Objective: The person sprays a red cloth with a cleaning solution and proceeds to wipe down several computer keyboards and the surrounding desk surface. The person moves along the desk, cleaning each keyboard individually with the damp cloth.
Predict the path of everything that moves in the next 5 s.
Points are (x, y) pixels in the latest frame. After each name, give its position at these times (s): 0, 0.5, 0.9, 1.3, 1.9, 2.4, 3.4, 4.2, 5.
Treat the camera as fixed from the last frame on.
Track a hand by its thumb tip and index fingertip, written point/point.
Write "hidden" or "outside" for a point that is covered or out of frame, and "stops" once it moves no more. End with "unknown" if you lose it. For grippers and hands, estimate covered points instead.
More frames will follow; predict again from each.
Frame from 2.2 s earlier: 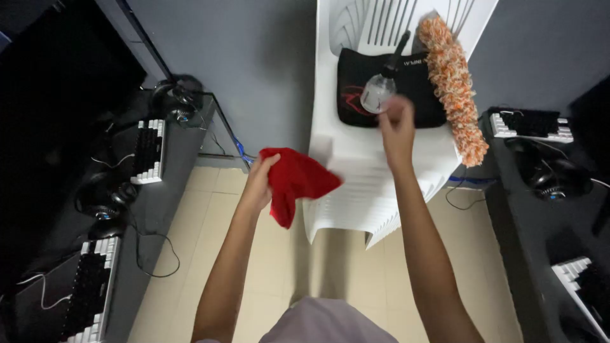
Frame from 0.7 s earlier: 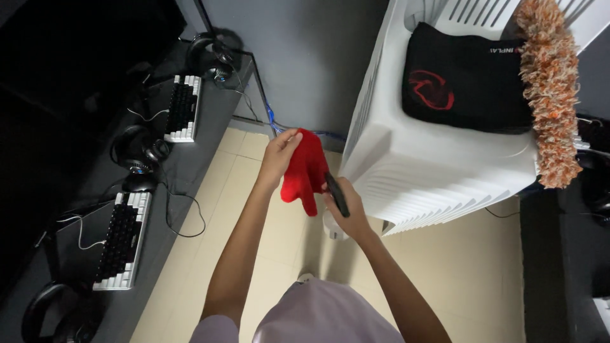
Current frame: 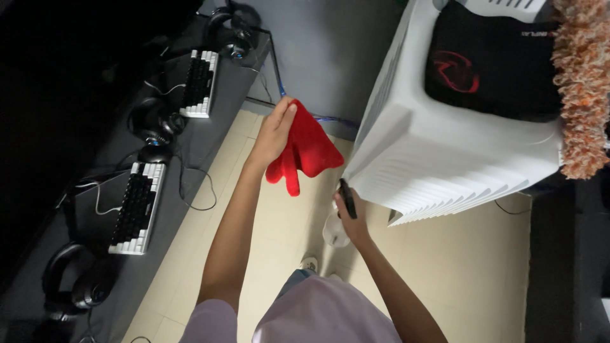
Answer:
red cloth: (303, 148) (285, 141) (275, 137) (281, 136) (264, 133) (271, 131) (269, 148) (268, 134) (345, 114)
clear spray bottle with black nozzle: (340, 217) (319, 222) (320, 220) (315, 220) (299, 211) (301, 205) (307, 210) (308, 222) (367, 200)
left hand: (293, 106)/(299, 108) (274, 97)/(281, 96) (269, 90)/(273, 90) (274, 91)/(272, 84) (241, 95)/(257, 95) (271, 114)/(270, 103) (267, 114)/(271, 117) (264, 104)/(273, 102) (326, 76)/(340, 74)
right hand: (336, 196)/(337, 197) (304, 207)/(308, 201) (310, 201)/(311, 196) (299, 201)/(303, 194) (288, 194)/(292, 191) (291, 188)/(295, 186) (295, 191)/(298, 186) (288, 204)/(297, 203) (352, 184)/(356, 176)

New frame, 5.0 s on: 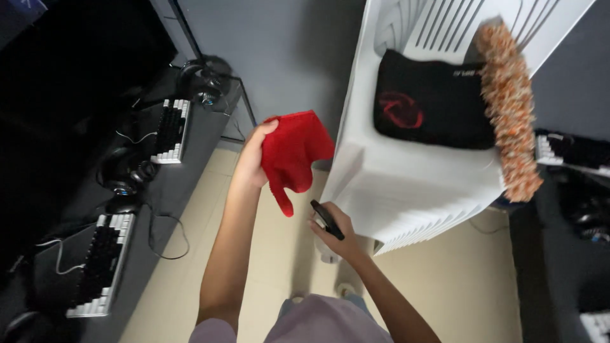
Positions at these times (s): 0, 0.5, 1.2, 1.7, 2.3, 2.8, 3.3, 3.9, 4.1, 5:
red cloth: (294, 155) (364, 161) (383, 163) (340, 199) (260, 248) (204, 214) (180, 182) (195, 197) (189, 201) (191, 180)
clear spray bottle with black nozzle: (329, 235) (410, 128) (426, 94) (426, 98) (426, 98) hidden hidden hidden hidden hidden
left hand: (271, 123)/(286, 120) (357, 123)/(362, 123) (375, 131)/(376, 128) (325, 177)/(323, 179) (226, 240)/(227, 251) (181, 214)/(185, 217) (188, 193)/(169, 182) (175, 192)/(176, 194) (152, 191)/(154, 186) (180, 183)/(188, 186)
right hand: (310, 222)/(314, 213) (407, 104)/(409, 97) (421, 103)/(470, 66) (357, 189)/(347, 174) (285, 226)/(284, 218) (197, 196)/(204, 198) (188, 172)/(187, 176) (210, 213)/(207, 198) (215, 215)/(218, 208) (196, 168)/(196, 163)

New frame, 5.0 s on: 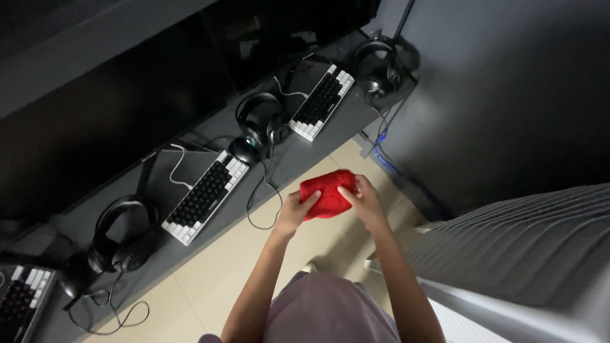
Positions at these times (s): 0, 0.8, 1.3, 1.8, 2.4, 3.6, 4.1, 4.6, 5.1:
red cloth: (328, 194) (339, 155) (342, 127) (354, 130) (365, 118) (289, 122) (306, 136) (345, 89) (301, 112)
black and white keyboard: (322, 102) (322, 102) (322, 102) (323, 96) (323, 113) (319, 115) (320, 108) stops
left hand: (317, 193)/(320, 197) (325, 152)/(317, 139) (328, 109)/(326, 113) (330, 123)/(310, 90) (321, 144)/(311, 108) (298, 150)/(281, 141) (300, 146)/(271, 135) (300, 140)/(281, 130) (301, 149)/(282, 135)
right hand: (341, 188)/(342, 178) (351, 151)/(352, 142) (351, 125)/(342, 125) (366, 115)/(356, 121) (367, 110)/(365, 110) (283, 136)/(279, 121) (307, 147)/(298, 129) (334, 102)/(335, 79) (292, 129)/(283, 109)

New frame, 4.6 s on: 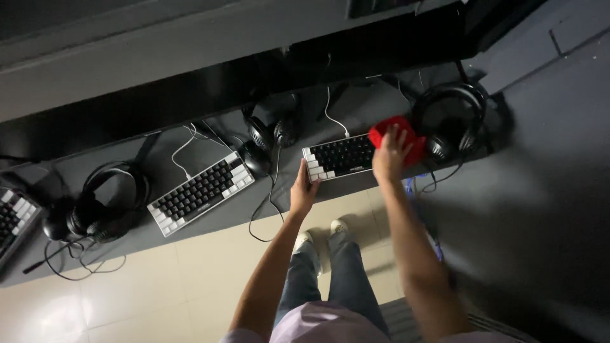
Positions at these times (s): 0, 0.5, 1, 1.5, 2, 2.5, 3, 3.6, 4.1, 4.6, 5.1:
red cloth: (396, 141) (332, 152) (323, 172) (320, 156) (324, 168) (379, 134) (353, 164) (399, 133) (376, 155) (319, 179) (312, 209)
left hand: (319, 180)/(302, 159) (317, 185)/(302, 163) (316, 183)/(296, 159) (314, 181)/(296, 159) (314, 181)/(296, 158) (323, 179)/(305, 155) (324, 179)/(304, 156) (323, 180)/(304, 155) (323, 178)/(305, 154) (314, 188)/(304, 172) (276, 205)/(277, 194)
right hand: (377, 149)/(391, 125) (313, 166)/(312, 142) (319, 189)/(306, 170) (309, 170)/(299, 152) (319, 183)/(307, 168) (381, 145)/(379, 123) (339, 180)/(337, 159) (392, 150)/(385, 127) (361, 172)/(365, 151) (314, 192)/(313, 177) (324, 197)/(313, 196)

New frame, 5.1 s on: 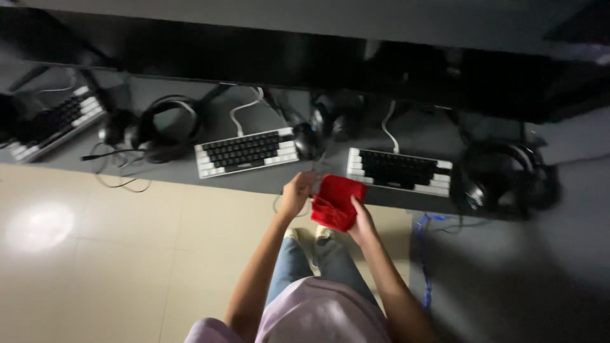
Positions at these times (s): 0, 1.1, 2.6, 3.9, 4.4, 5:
red cloth: (337, 202) (502, 226) (507, 189) (515, 175) (517, 199) (493, 223)
black headset: (498, 178) (501, 171) (442, 149) stops
black computer mouse: hidden hidden hidden (474, 193) (507, 177) (490, 183)
left hand: (308, 186)/(314, 176) (473, 203)/(498, 176) (492, 208)/(496, 183) (495, 204)/(481, 180) (516, 205)/(531, 179) (503, 208)/(502, 194)
right hand: (354, 195)/(343, 191) (525, 230)/(528, 226) (500, 203)/(512, 191) (504, 187)/(502, 173) (481, 205)/(490, 189) (490, 223)/(492, 212)

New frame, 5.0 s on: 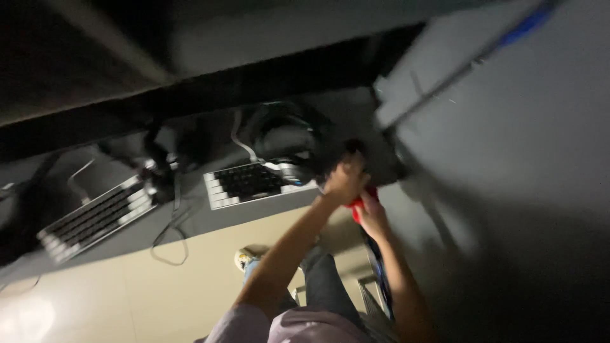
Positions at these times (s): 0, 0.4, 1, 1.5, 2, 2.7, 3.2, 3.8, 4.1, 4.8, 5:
red cloth: (361, 202) (296, 236) (175, 246) (177, 237) (139, 189) (146, 201) (154, 197) (166, 225) (170, 230) (124, 189) (76, 219)
black and white keyboard: (98, 218) (98, 218) (98, 218) (98, 218) (98, 218) (98, 218) (98, 218) (98, 218) (92, 218) (86, 221) (99, 219)
black headset: (174, 148) (174, 148) (169, 146) (207, 138) stops
left hand: (367, 183)/(365, 169) (250, 213)/(256, 204) (166, 172)/(146, 151) (166, 187)/(139, 161) (159, 216)/(127, 179) (158, 216)/(123, 182) (158, 219)/(125, 183) (154, 215)/(153, 184) (148, 227)/(150, 186) (66, 255)/(12, 234) (61, 258)/(11, 236)
right hand: (358, 203)/(358, 191) (307, 230)/(309, 218) (180, 238)/(192, 223) (182, 234)/(192, 219) (145, 208)/(128, 194) (151, 213)/(142, 205) (156, 211)/(146, 201) (161, 233)/(157, 225) (171, 227)/(163, 218) (120, 190)/(133, 181) (69, 233)/(57, 220)

